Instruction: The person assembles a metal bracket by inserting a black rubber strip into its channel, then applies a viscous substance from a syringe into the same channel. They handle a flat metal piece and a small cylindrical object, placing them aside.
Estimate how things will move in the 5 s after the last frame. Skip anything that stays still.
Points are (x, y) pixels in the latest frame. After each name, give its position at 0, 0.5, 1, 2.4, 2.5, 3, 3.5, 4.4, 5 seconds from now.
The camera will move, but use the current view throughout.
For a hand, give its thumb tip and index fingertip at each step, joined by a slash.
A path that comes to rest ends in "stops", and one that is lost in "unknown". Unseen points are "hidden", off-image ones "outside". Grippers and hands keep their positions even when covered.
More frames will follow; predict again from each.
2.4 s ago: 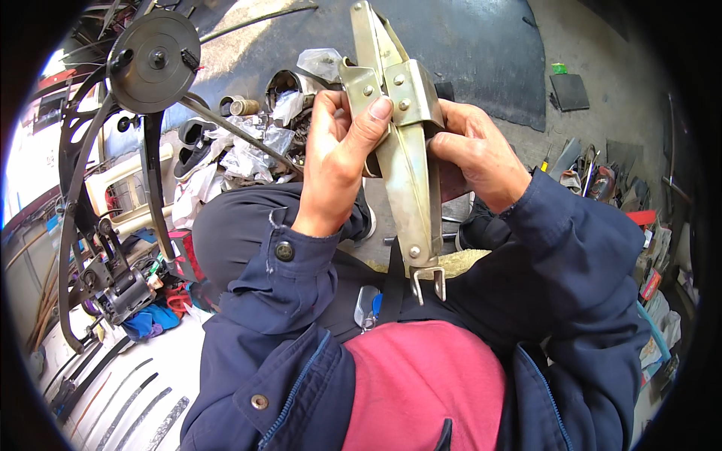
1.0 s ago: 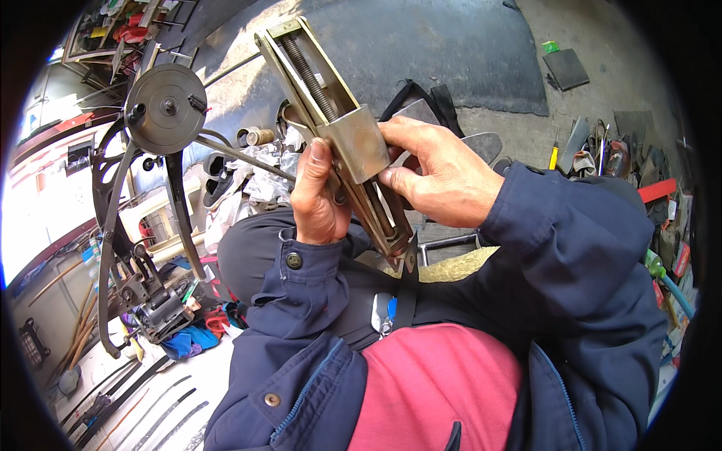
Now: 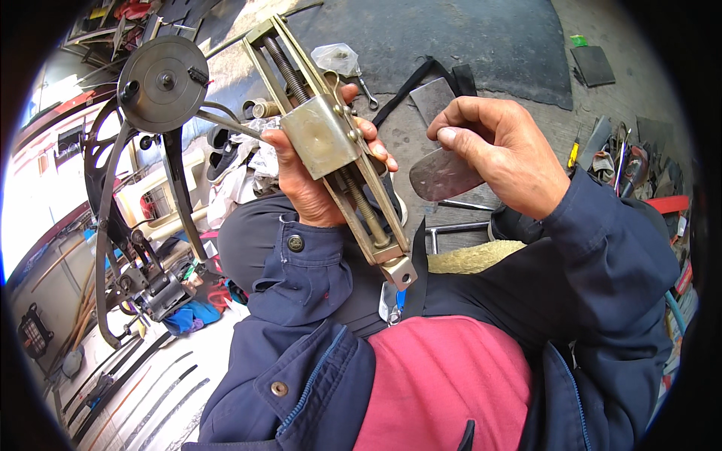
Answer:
brass-colored metal scissor jack: (327, 152) (324, 147) (333, 144) (334, 150) (344, 141) (352, 124) (364, 103) (385, 104) (391, 101)
black cloth strip: (435, 70) (435, 70) (435, 70) (463, 50) (502, 67) (443, 219) (443, 184) (453, 198) (448, 188)
left hand: (248, 140)/(351, 88) (239, 137)/(338, 86) (235, 147)/(341, 76) (257, 147)/(333, 100) (258, 128)/(339, 86) (286, 102)/(335, 71) (309, 76)/(329, 65) (314, 70)/(371, 56) (326, 66)/(367, 56)
right hand: (448, 134)/(440, 140) (515, 45)/(514, 83) (568, 51)/(531, 77) (465, 25)/(466, 31) (513, 42)/(496, 34) (472, 211)/(464, 202) (461, 194)/(455, 186) (473, 209)/(461, 204) (459, 209)/(451, 205)

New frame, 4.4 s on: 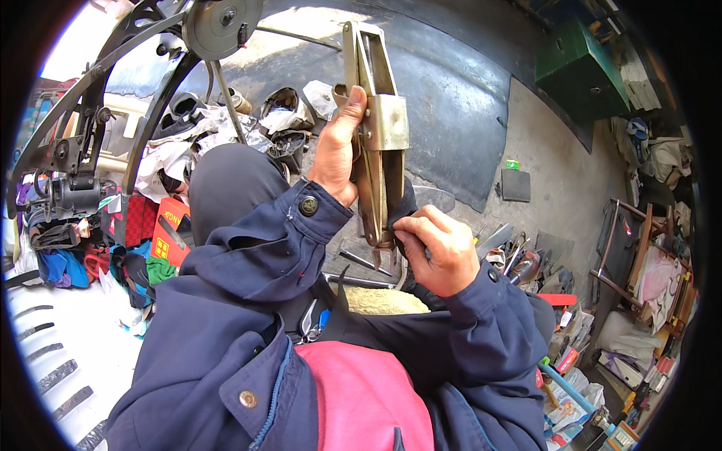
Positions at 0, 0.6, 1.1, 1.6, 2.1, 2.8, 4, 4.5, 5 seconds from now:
brass-colored metal scissor jack: (378, 138) (382, 138) (379, 135) (363, 129) (367, 133) (390, 141) (391, 147) (388, 141) (387, 138)
black cloth strip: (404, 210) (399, 205) (405, 210) (411, 229) (412, 243) (421, 246) (413, 248) (418, 245) (416, 238)
left hand: (354, 89)/(387, 104) (362, 92)/(383, 104) (350, 83)/(389, 98) (307, 78)/(384, 86) (315, 76)/(403, 85) (343, 79)/(415, 102) (349, 83)/(427, 109) (341, 83)/(411, 102) (356, 83)/(400, 99)
right hand: (404, 233)/(399, 224) (392, 232)/(389, 225) (410, 228)/(409, 218) (416, 224)/(404, 217) (412, 265)/(386, 228) (413, 274)/(385, 225) (399, 283)/(372, 233) (407, 262)/(392, 235) (406, 253)/(412, 232)

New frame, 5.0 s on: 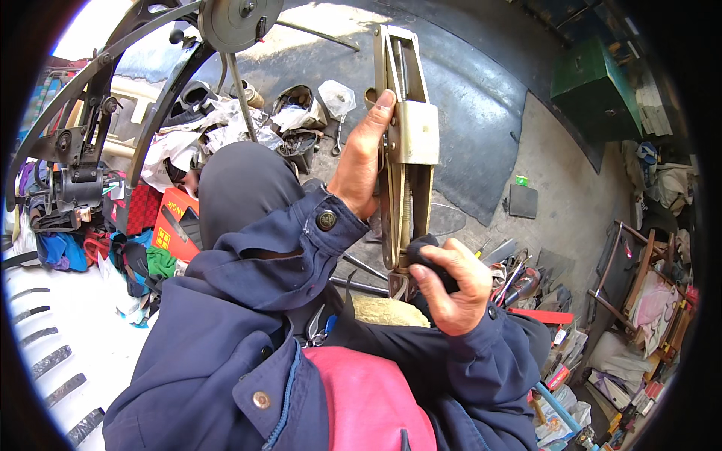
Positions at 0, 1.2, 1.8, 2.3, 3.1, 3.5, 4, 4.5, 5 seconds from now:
brass-colored metal scissor jack: (406, 152) (404, 222) (388, 246) (387, 249) (385, 246) (384, 248) (377, 229) (367, 206) (374, 193)
black cloth strip: (426, 257) (507, 213) (466, 197) (457, 189) (457, 189) (480, 208) (492, 208) (555, 219) (628, 273)
left hand: (380, 93)/(423, 113) (406, 166)/(428, 204) (399, 205)/(415, 219) (401, 208)/(417, 215) (402, 209)/(415, 212) (396, 214)/(412, 211) (375, 187)/(400, 197) (350, 153)/(399, 186) (358, 139)/(402, 167)
right hand: (415, 270)/(423, 250) (520, 216)/(516, 199) (475, 214)/(478, 201) (445, 227)/(441, 201) (448, 224)/(439, 202) (490, 206)/(485, 182) (501, 220)/(505, 182) (560, 219)/(567, 192) (671, 328)/(672, 309)

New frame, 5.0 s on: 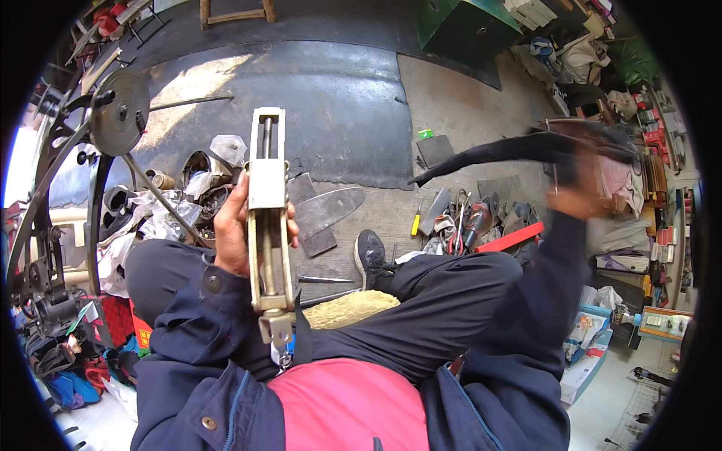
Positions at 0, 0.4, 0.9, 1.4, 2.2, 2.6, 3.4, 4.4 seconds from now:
brass-colored metal scissor jack: (269, 212) (273, 200) (249, 193) (245, 178) (265, 172) (263, 173) (262, 182) (281, 179)
black cloth strip: (547, 149) (561, 106) (605, 209) (606, 268) (601, 276) (575, 282) (553, 280) hidden
left hand: (235, 177)/(282, 180) (242, 165)/(287, 171) (223, 156)/(269, 162) (222, 145)/(263, 153) (243, 132)/(282, 141) (236, 134)/(283, 147) (232, 144)/(276, 153) (248, 157)/(279, 148)
right hand: (628, 167)/(618, 150) (580, 142)/(573, 132) (612, 192)/(611, 182) (626, 257)/(627, 250) (619, 271)/(625, 264) (594, 274)/(599, 272) (570, 275)/(574, 274) (398, 177)/(386, 165)

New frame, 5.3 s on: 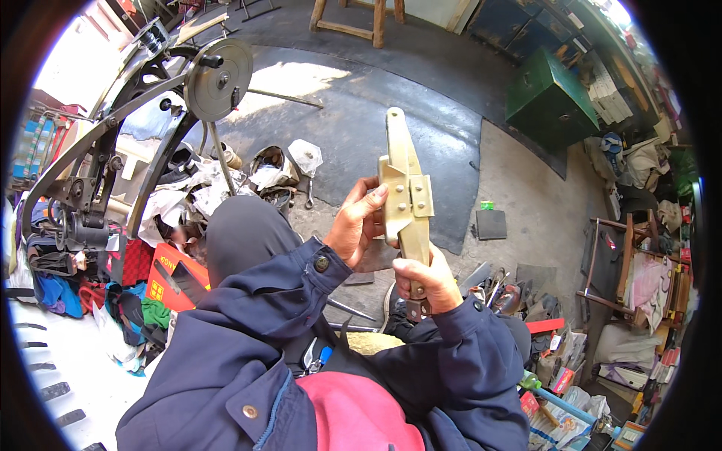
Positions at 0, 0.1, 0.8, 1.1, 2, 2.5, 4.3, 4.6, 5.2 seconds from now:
brass-colored metal scissor jack: (406, 203) (416, 212) (425, 218) (429, 220) (427, 232) (378, 227) (382, 237) (381, 241) (377, 247)
black cloth strip: hidden hidden hidden hidden hidden (549, 342) (497, 352) (511, 347) (555, 297)
left hand: (381, 185)/(393, 181) (386, 189)/(396, 184) (403, 205)/(407, 194) (408, 213)/(410, 196) (421, 215)/(424, 204) (380, 209)/(395, 208) (359, 267)/(380, 213) (365, 271)/(388, 218) (382, 268)/(387, 231)
right hand: (399, 264)/(396, 241) (418, 264)/(401, 248) (417, 281)/(409, 268) (433, 280)/(413, 261) (434, 300)/(407, 276) (359, 299)/(350, 284) (507, 341)/(514, 339) (524, 342)/(528, 343) (567, 288)/(566, 286)

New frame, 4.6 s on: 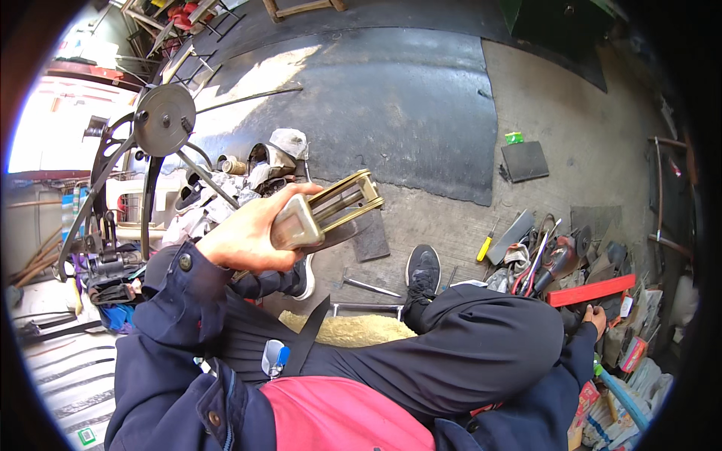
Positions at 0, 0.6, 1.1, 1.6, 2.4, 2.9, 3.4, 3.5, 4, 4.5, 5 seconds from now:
brass-colored metal scissor jack: (310, 218) (314, 225) (321, 229) (323, 231) (320, 229) (317, 231) (314, 228) stops
black cloth strip: (573, 316) (604, 259) (460, 222) (358, 234) (340, 204) (356, 228) (357, 192) (352, 193) (368, 210) (363, 209) (365, 219)
left hand: (293, 255)/(317, 189) (314, 249)/(328, 203) (317, 255)/(337, 201) (314, 255)/(336, 203) (311, 251)/(335, 198) stops
right hand: (589, 308)/(595, 308) (625, 240)/(623, 237) (531, 199)/(528, 188) (443, 208)/(445, 201) (401, 169)/(413, 169) (412, 194)/(422, 194) (415, 154)/(428, 158) (419, 151)/(432, 155) (417, 159)/(430, 166) (413, 163)/(425, 168) (414, 173)/(427, 180)

